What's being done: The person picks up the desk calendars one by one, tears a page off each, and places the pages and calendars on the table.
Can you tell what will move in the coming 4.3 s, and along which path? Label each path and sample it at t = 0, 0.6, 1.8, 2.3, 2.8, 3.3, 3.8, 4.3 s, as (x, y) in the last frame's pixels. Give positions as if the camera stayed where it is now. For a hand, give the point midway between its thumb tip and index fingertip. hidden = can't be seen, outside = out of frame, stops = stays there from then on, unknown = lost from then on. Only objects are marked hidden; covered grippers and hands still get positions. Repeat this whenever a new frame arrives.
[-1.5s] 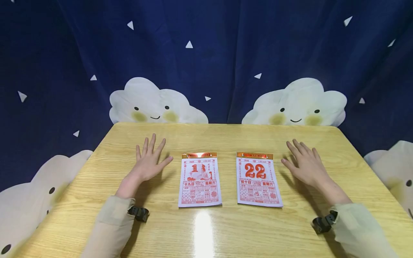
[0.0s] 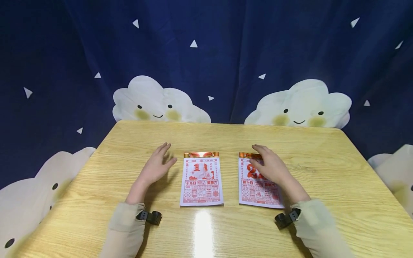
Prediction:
red and white tear-off calendar: (202, 179) (202, 179) (202, 179) (202, 180) (201, 175) (205, 172) (207, 169) (214, 164)
calendar page numbered 1: (202, 181) (202, 181) (202, 182) (202, 182) (201, 178) (205, 174) (207, 171) (214, 167)
left hand: (175, 150) (180, 154) (189, 168) (187, 168) (185, 163) (187, 159) (190, 155) (196, 149)
right hand: (253, 152) (235, 157) (220, 170) (220, 172) (221, 165) (223, 162) (227, 159) (235, 154)

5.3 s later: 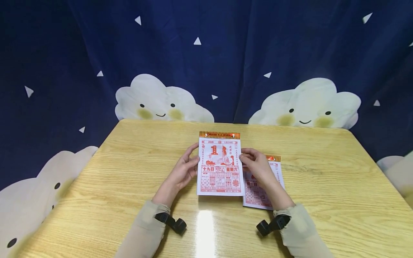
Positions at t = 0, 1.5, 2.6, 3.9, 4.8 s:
right hand: (242, 153) (220, 180) (217, 190) (229, 174) (235, 161)

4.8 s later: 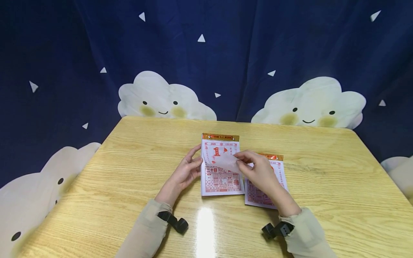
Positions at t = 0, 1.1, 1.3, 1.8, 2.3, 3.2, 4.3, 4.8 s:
calendar page numbered 1: (222, 158) (231, 154) (234, 152) (237, 149) (240, 146) (244, 138) (247, 134) (250, 132)
right hand: (237, 160) (243, 146) (245, 143) (246, 136) (252, 130) (261, 123) (267, 120) (270, 119)

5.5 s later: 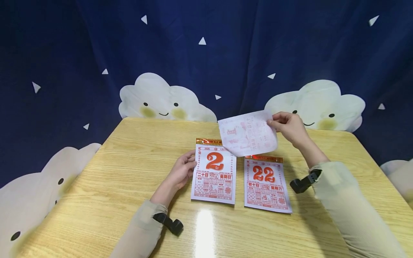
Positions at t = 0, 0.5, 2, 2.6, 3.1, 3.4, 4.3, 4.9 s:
red and white tear-off calendar: (214, 171) (210, 171) (197, 164) (193, 160) (191, 158) (190, 158) (189, 160) (187, 156)
calendar page numbered 1: (248, 133) (252, 131) (256, 134) (249, 134) (241, 130) (232, 135) (226, 154) (224, 153)
left hand: (200, 156) (196, 156) (182, 152) (179, 148) (178, 146) (177, 146) stops
right hand: (271, 121) (276, 121) (277, 122) (266, 122) (258, 118) (246, 129) (224, 165) (219, 167)

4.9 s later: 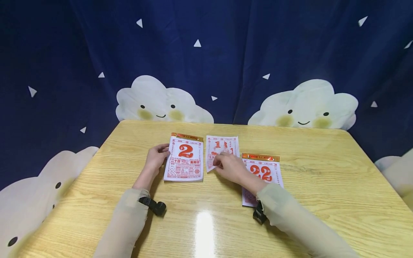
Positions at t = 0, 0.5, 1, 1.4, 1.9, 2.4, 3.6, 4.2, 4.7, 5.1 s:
left hand: (171, 148) (168, 146) (167, 147) (167, 149) (169, 148) (171, 147) (187, 147) (202, 155) (213, 161) (222, 166)
right hand: (217, 167) (213, 168) (211, 171) (211, 171) (212, 171) (212, 171) (222, 165) (231, 166) (239, 168) (249, 169)

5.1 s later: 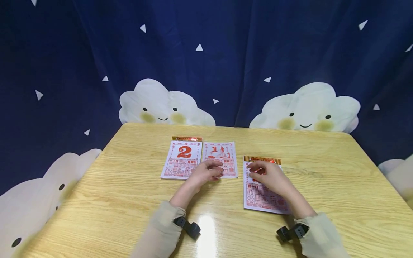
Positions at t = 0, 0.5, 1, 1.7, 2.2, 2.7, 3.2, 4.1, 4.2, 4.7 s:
tear-off calendar showing 22: (264, 186) (264, 186) (264, 186) (264, 186) (265, 184) (265, 186) (264, 182) (260, 167) (258, 166) (247, 162)
left hand: (223, 168) (235, 174) (242, 180) (245, 182) (246, 182) (245, 184) (246, 180) (240, 168) (237, 166) (227, 158)
right hand: (251, 171) (259, 173) (269, 175) (282, 180) (282, 182) (283, 179) (283, 174) (280, 158) (277, 158) (269, 153)

